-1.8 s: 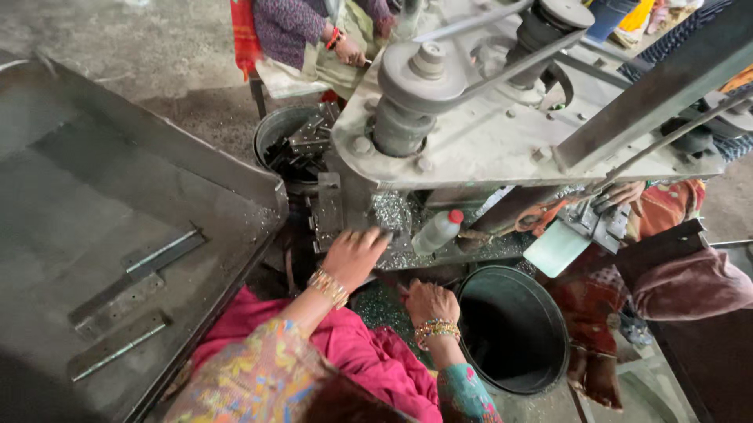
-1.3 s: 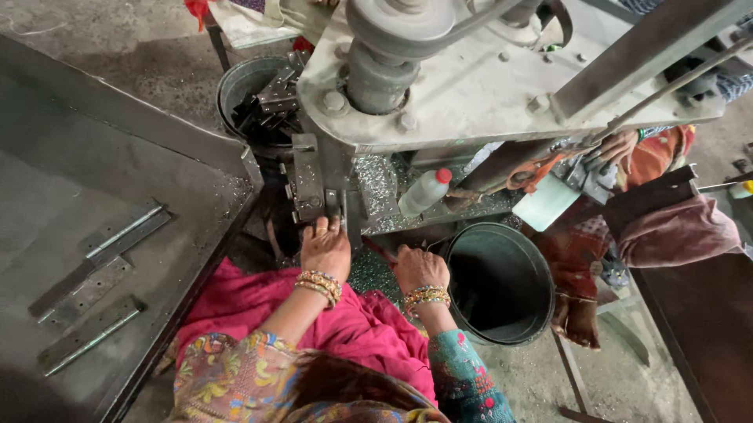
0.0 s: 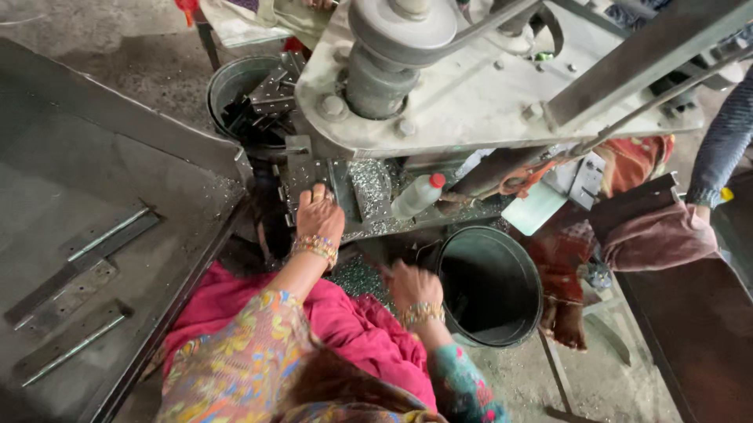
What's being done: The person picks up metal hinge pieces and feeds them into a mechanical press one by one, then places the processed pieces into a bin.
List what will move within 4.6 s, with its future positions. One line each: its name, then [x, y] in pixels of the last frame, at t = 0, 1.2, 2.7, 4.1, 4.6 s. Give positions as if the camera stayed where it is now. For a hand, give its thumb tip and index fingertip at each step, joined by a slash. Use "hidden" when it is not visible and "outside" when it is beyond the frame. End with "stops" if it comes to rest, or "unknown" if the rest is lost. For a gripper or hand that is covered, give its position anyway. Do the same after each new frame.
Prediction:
bent metal press lever: [367, 258] [367, 256] [368, 237] [374, 245] [374, 257]
steel hinge piece: [114, 237] [114, 237] [139, 213] [338, 197] [334, 193]
left hand: [335, 212]/[330, 210] [331, 205]/[326, 200] [138, 235]/[112, 221] [342, 231]/[341, 209] [348, 230]/[337, 202]
right hand: [389, 278]/[399, 275] [384, 276]/[396, 272] [386, 253]/[400, 246] [396, 255]/[401, 252] [389, 273]/[403, 271]

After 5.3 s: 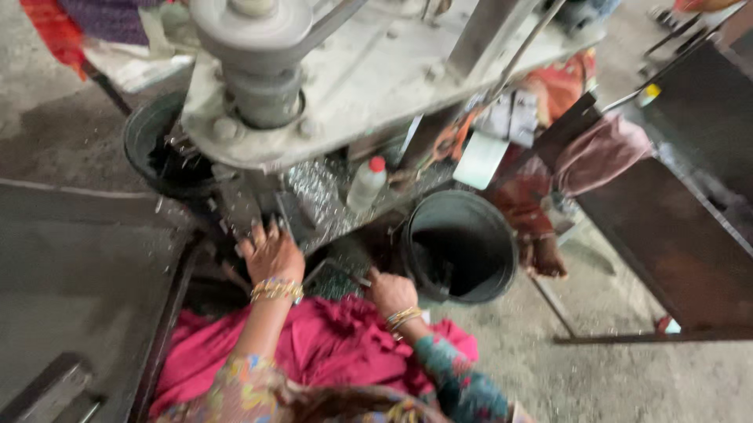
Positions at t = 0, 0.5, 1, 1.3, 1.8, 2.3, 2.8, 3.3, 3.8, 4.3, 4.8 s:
steel hinge piece: [266, 214] [272, 213] [262, 210] [256, 199] [250, 191] [250, 191] [275, 223] [291, 203] [276, 230] [276, 221] [273, 224]
left hand: [291, 247]/[284, 233] [289, 233]/[280, 219] [282, 232]/[275, 214] [278, 216]/[271, 200] [266, 196]/[259, 182] [267, 204]/[262, 183] [309, 266]/[292, 233] [304, 210]/[295, 207] [296, 260]/[287, 246] [296, 248]/[286, 236] [289, 254]/[283, 246]
right hand: [372, 287]/[379, 282] [359, 261]/[367, 265] [365, 290]/[374, 291] [371, 288]/[372, 284] [365, 289]/[368, 282] [363, 297]/[372, 287] [362, 279]/[372, 272] [362, 281]/[371, 274] [361, 279]/[368, 276] [360, 292]/[371, 285] [361, 300]/[373, 294]

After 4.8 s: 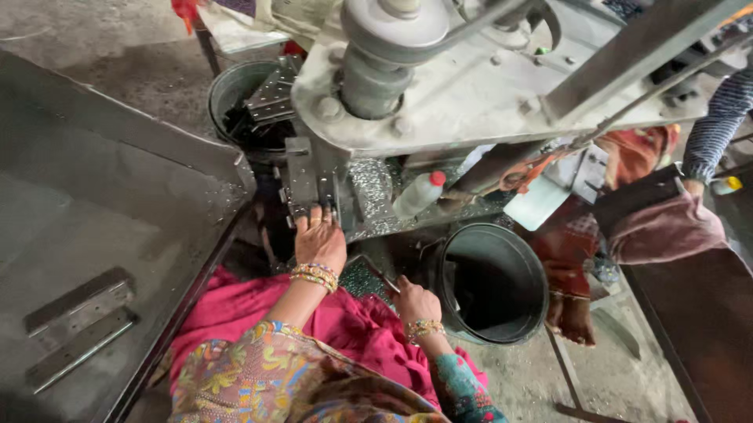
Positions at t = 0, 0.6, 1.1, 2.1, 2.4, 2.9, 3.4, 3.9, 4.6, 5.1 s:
bent metal press lever: [376, 270] [373, 264] [368, 266] [368, 251] [376, 271] [372, 267] [373, 250] stops
steel hinge piece: [326, 197] [322, 183] [321, 188] [320, 173] [319, 174] [306, 160] [327, 169] hidden hidden hidden
steel hinge piece: [81, 349] [81, 349] [81, 349] [81, 349] [81, 349] [81, 349] [81, 349] [81, 349] [81, 349] [172, 262]
left hand: [333, 230]/[329, 221] [337, 214]/[331, 210] [335, 217]/[329, 217] [333, 199]/[330, 189] [337, 201]/[334, 192] [322, 178]/[317, 168] [337, 200]/[334, 183] [172, 311]/[136, 308] [169, 288]/[150, 262] [171, 288]/[143, 263]
right hand: [388, 293]/[401, 291] [392, 285]/[401, 282] [391, 282]/[397, 281] [392, 269]/[399, 268] [391, 287]/[401, 285] [390, 289]/[401, 279] [400, 257]/[403, 263] [401, 252]/[406, 252] [397, 255]/[408, 242] [398, 258]/[408, 244]

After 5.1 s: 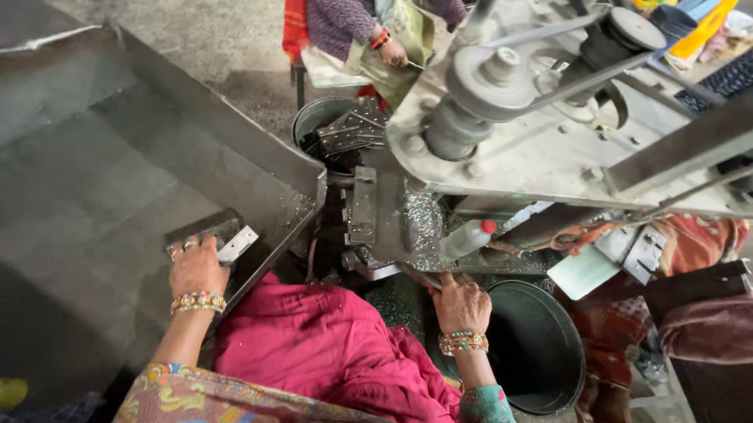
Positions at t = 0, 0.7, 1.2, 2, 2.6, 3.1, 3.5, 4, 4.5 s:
bent metal press lever: [412, 273] [418, 270] [414, 274] [407, 277] [406, 299] [409, 299] [410, 297] [414, 288] [416, 284]
steel hinge piece: [235, 246] [371, 225] [395, 231] [390, 210] [389, 206] [391, 199] [385, 186] [399, 237] [410, 224]
left hand: [224, 270]/[208, 242] [342, 224]/[337, 207] [378, 256]/[378, 244] [378, 243]/[375, 240] [378, 238]/[373, 234] [384, 226]/[380, 222] [380, 201]/[381, 188] [378, 278]/[382, 251] [401, 229]/[394, 227]
right hand: [433, 291]/[445, 280] [433, 284]/[445, 278] [428, 292]/[442, 287] [431, 296]/[435, 300] [422, 326]/[430, 329] [418, 328]/[428, 324] [425, 321]/[435, 316] [435, 300]/[435, 304] [434, 300]/[435, 301]

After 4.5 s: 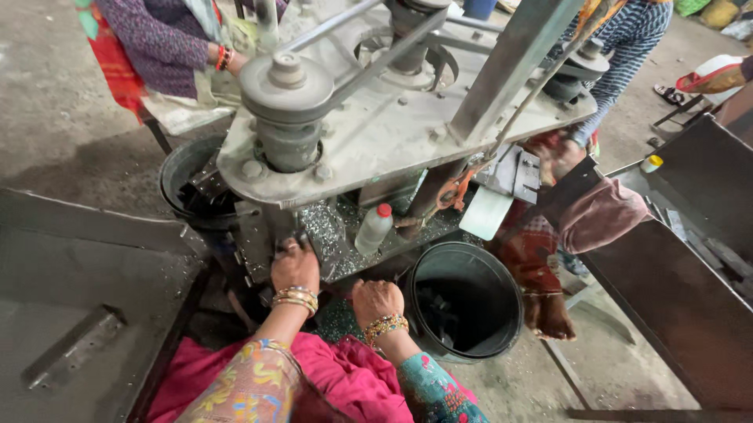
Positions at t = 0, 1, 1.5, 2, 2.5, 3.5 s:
bent metal press lever: [341, 290] [341, 304] [347, 311] [339, 311] [345, 312] [336, 290]
steel hinge piece: [292, 243] [278, 249] [271, 241] [265, 235] [273, 231] [261, 227]
left hand: [305, 246]/[299, 246] [294, 273]/[292, 269] [290, 266]/[286, 256] [283, 260]/[279, 246] [291, 257]/[286, 242] [277, 249]/[273, 238]
right hand: [363, 297]/[365, 298] [363, 315]/[372, 312] [368, 326]/[376, 318] [360, 325]/[370, 317] [364, 326]/[375, 320] [364, 298]/[369, 301]

